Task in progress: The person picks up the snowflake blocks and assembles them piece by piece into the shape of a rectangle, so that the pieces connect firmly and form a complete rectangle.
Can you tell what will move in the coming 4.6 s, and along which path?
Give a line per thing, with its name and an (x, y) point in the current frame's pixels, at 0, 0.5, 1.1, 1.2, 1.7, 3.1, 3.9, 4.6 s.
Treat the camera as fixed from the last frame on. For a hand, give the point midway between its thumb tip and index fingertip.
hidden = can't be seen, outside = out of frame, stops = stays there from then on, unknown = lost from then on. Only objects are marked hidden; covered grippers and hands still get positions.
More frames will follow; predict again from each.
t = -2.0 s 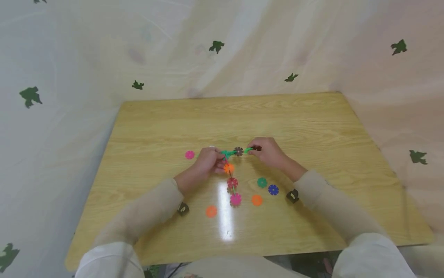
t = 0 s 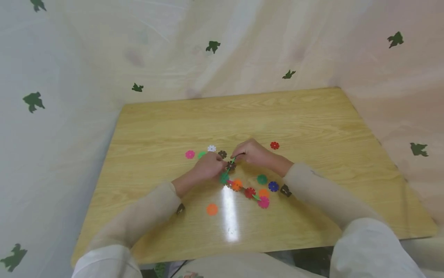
multicolored snowflake block assembly: (236, 185) (236, 189) (235, 188) (235, 189) (233, 190) (223, 187) stops
red snowflake block: (275, 145) (274, 145) (235, 151) (232, 153) (222, 159) (204, 165) stops
brown snowflake block: (222, 154) (222, 154) (222, 154) (222, 154) (222, 154) (221, 154) (216, 161) (215, 163)
light green snowflake block: (233, 160) (227, 166) (225, 165) (225, 165) (221, 167) (206, 171) stops
left hand: (227, 169) (225, 171) (224, 170) (223, 170) (220, 173) (202, 172) (206, 164) (207, 164)
right hand: (234, 159) (274, 143) (237, 150) (233, 152) (223, 158) (220, 155) (215, 163) (214, 167)

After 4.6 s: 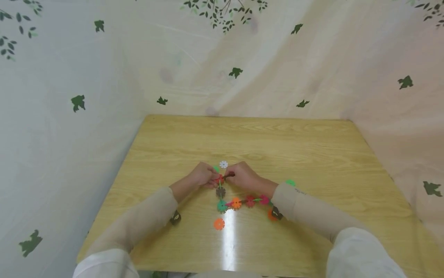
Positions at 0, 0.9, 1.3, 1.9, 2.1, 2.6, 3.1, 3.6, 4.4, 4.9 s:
white snowflake block: (223, 164) (223, 164) (235, 173) (236, 176) stops
light green snowflake block: (291, 183) (291, 183) (291, 183) (291, 183) (291, 183) (291, 183) (291, 183) (286, 181) (243, 174) (241, 175)
right hand: (226, 180) (224, 166) (235, 172) (236, 174) (235, 175) (234, 176) (266, 164) (286, 181) (245, 175) (243, 176)

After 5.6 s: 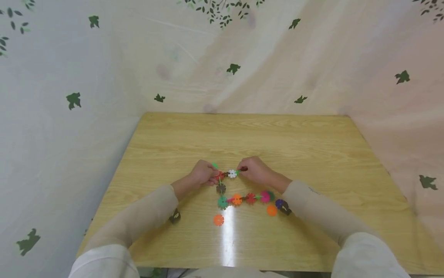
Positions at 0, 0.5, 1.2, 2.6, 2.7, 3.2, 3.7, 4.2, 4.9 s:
teal snowflake block: (271, 196) (271, 196) (269, 176) (248, 173) (248, 172) (245, 173) (243, 173) (246, 172) (242, 175)
left hand: (219, 174) (219, 175) (219, 175) (219, 175) (219, 175) (221, 174) (232, 176) stops
right hand: (239, 173) (265, 181) (268, 176) (247, 170) (247, 170) (246, 170) (244, 170) (246, 169) (242, 172)

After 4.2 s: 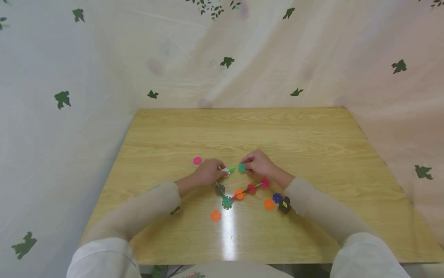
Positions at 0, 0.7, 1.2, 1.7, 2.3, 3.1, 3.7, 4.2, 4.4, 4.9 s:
blue snowflake block: (277, 198) (277, 198) (277, 198) (277, 197) (255, 164) (244, 164) stops
right hand: (243, 165) (239, 168) (245, 160) (278, 195) (257, 165) (246, 164) stops

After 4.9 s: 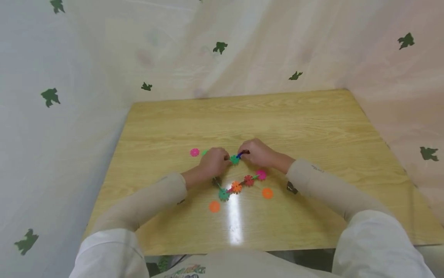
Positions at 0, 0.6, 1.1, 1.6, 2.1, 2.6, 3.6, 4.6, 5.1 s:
orange snowflake block: (268, 193) (268, 193) (268, 193) (265, 183) (251, 151) (246, 152) (245, 153) stops
left hand: (231, 162) (204, 165) (210, 166) (208, 165) (210, 158) (233, 158) (234, 164) (201, 164) (206, 173)
right hand: (240, 156) (246, 149) (268, 189) (264, 180) (251, 148) (246, 149) (245, 150) (243, 151) (242, 152)

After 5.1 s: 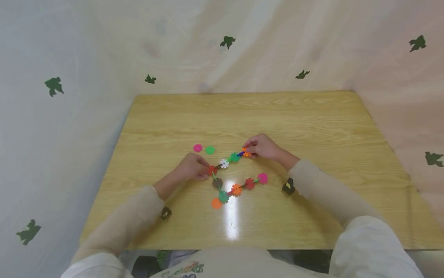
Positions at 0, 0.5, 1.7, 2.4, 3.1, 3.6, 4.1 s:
multicolored snowflake block assembly: (237, 189) (231, 191) (242, 190) (243, 179) stops
red snowflake block: (212, 170) (209, 167) (216, 180) (227, 191) (227, 191) (228, 193) (228, 197)
brown snowflake block: (218, 167) (216, 165) (223, 175) (229, 183) (229, 183) (230, 185) (227, 190)
white snowflake block: (224, 164) (223, 164) (228, 171) (231, 177) (231, 177) (231, 178) (227, 182)
light green snowflake block: (230, 160) (229, 161) (234, 166) (233, 170) (233, 170) (233, 172) (226, 175)
teal snowflake block: (234, 158) (235, 160) (239, 162) (235, 164) (235, 164) (236, 165) (226, 168)
blue snowflake block: (241, 154) (241, 157) (243, 159) (238, 157) (238, 157) (238, 159) (226, 161)
orange snowflake block: (247, 153) (247, 155) (248, 155) (240, 152) (240, 152) (241, 154) (227, 155)
light green snowflake block: (210, 150) (210, 150) (210, 150) (210, 150) (225, 140) (247, 148) (235, 154)
light green snowflake block: (214, 177) (211, 174) (221, 186) (235, 192) (235, 192) (235, 194) (235, 197)
left hand: (209, 169) (208, 166) (214, 185) (213, 181) (224, 158) (241, 151) (228, 154)
right hand: (246, 150) (246, 152) (266, 162) unknown

